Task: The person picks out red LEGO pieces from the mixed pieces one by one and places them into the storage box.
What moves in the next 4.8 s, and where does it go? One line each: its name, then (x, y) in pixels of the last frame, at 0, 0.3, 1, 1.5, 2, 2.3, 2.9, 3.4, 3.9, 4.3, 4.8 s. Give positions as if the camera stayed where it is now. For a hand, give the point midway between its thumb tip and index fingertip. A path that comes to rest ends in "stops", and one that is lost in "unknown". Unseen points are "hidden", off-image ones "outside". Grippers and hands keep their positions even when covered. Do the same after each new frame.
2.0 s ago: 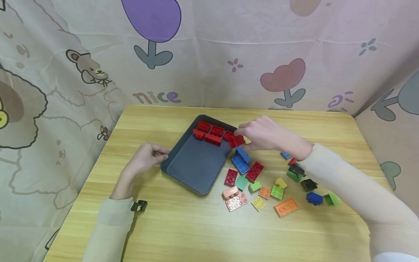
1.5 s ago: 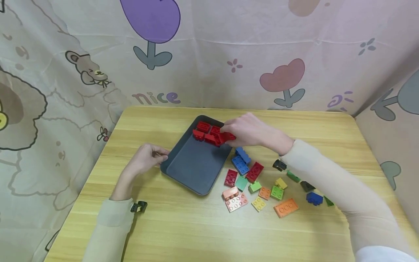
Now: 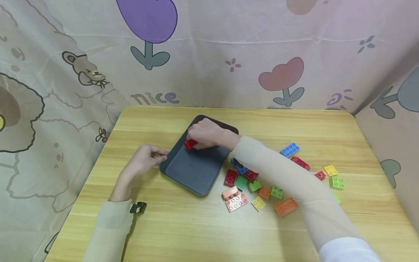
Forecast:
right hand: (187, 144) (187, 144) (187, 142) (185, 144) (189, 142) (195, 142) (216, 146) (235, 148) (247, 165) (251, 172) (251, 174)

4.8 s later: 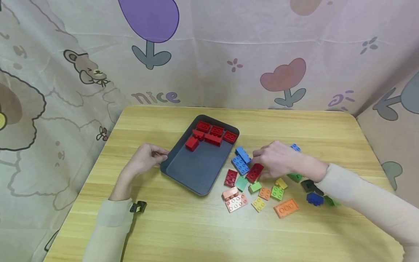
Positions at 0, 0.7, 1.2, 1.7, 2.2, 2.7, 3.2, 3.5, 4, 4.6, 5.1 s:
long red LEGO brick: (255, 172) (255, 174) (255, 174) (256, 173) (257, 167) (251, 161) (236, 156) (227, 153) (216, 146) (208, 145) (205, 148)
right hand: (252, 175) (252, 175) (253, 176) (254, 173) (257, 170) (250, 163) (235, 158) (226, 157) (216, 150) (209, 150) (205, 151)

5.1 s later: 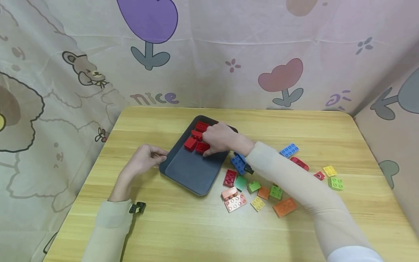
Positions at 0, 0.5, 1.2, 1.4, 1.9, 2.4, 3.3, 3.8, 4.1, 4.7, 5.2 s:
right hand: (204, 152) (203, 153) (202, 153) (202, 152) (206, 155) (209, 157) (231, 181) stops

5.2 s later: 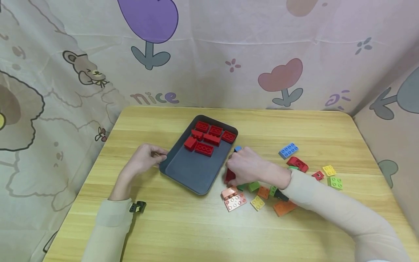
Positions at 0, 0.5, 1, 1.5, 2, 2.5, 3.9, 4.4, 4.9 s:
red LEGO brick: (230, 175) (229, 169) (224, 158) (220, 150) stops
right hand: (227, 179) (227, 174) (222, 163) (218, 153) (220, 151) (219, 150) (225, 149) (237, 146) (259, 145)

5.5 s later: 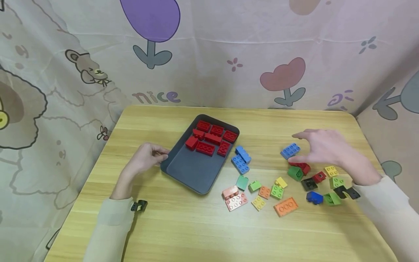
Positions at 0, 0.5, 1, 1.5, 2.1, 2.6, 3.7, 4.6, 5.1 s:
curved red LEGO piece: (301, 166) (301, 166) (300, 164) (299, 163) (300, 162) (301, 159) (271, 150) (242, 146) (226, 147)
right hand: (288, 149) (301, 162) (299, 168) (298, 167) (300, 167) (301, 164) (272, 154) (241, 150) (224, 151)

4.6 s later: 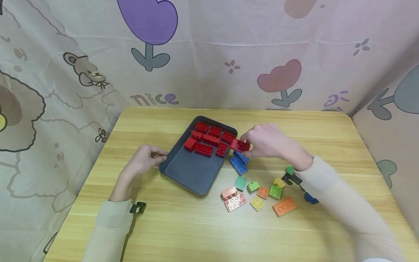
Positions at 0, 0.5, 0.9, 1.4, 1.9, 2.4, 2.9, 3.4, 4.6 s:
curved red LEGO piece: (240, 146) (224, 148) (214, 150) (204, 150) (194, 155) (187, 158) stops
right hand: (240, 151) (222, 152) (212, 154) (204, 156) (195, 159) (186, 160) (184, 160) (180, 160) (191, 166)

